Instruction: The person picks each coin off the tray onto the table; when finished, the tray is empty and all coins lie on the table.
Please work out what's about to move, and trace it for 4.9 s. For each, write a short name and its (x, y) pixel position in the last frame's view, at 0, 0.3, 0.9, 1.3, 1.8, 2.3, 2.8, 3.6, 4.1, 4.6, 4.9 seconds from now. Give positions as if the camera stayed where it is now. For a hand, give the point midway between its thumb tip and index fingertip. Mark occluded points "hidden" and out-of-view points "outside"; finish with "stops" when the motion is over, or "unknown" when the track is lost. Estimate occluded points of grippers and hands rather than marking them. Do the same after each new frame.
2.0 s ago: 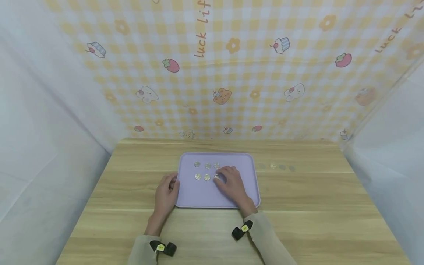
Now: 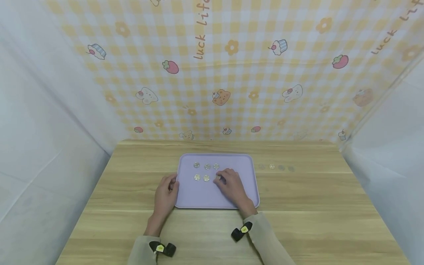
silver coin: (218, 177) (219, 177) (218, 177) (219, 177) (221, 176) (232, 171) (246, 167) (264, 165) (273, 165) (284, 165) (291, 166)
right hand: (212, 179) (213, 179) (214, 180) (215, 179) (216, 177) (228, 171) (243, 166) (261, 165) (271, 165) (283, 164) (290, 165)

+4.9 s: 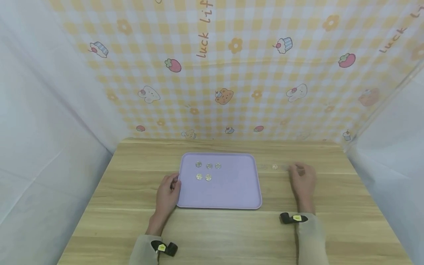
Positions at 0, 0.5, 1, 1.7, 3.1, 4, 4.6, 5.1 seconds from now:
silver coin: (295, 166) (307, 168) (306, 169) stops
right hand: (293, 165) (306, 167) (304, 169) (303, 169) (316, 164) (308, 163) (283, 163) (262, 167)

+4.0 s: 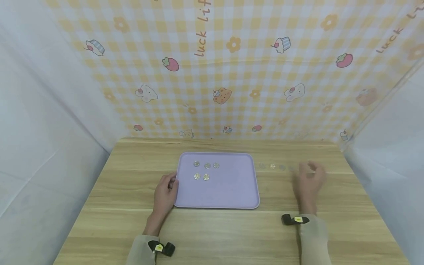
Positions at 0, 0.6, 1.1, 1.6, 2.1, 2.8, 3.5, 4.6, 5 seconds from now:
right hand: (305, 163) (280, 163) (260, 166) (250, 168) (240, 168) (217, 166) stops

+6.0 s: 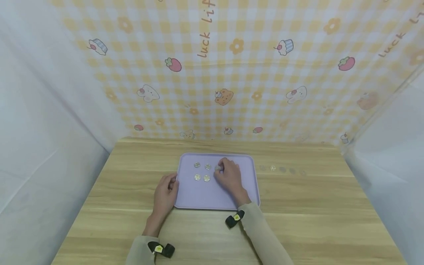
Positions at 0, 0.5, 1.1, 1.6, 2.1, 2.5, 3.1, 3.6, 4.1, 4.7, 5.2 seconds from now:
silver coin: (218, 168) (218, 168) (217, 168) (216, 169) (216, 169) (216, 169) (214, 170) (213, 172) (213, 172) (220, 170) (231, 169)
right hand: (216, 170) (215, 169) (213, 169) (212, 169) (212, 169) (212, 170) (212, 171) (212, 174) (212, 174) (219, 172) (229, 171)

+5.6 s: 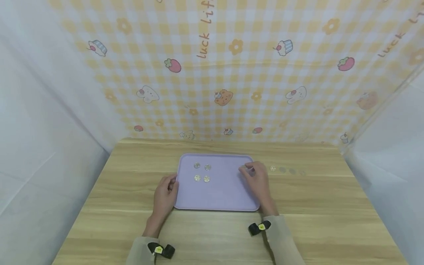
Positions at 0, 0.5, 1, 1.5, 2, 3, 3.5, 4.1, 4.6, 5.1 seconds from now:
silver coin: (241, 168) (253, 169) (263, 173) (262, 175) stops
right hand: (240, 169) (251, 170) (261, 174) stops

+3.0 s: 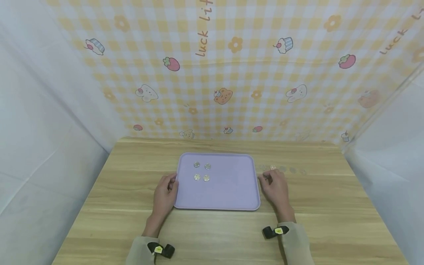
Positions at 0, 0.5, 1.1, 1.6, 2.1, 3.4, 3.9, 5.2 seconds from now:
right hand: (260, 178) (260, 177) (260, 177) (260, 177) (261, 175) (262, 172) (258, 172) (232, 176)

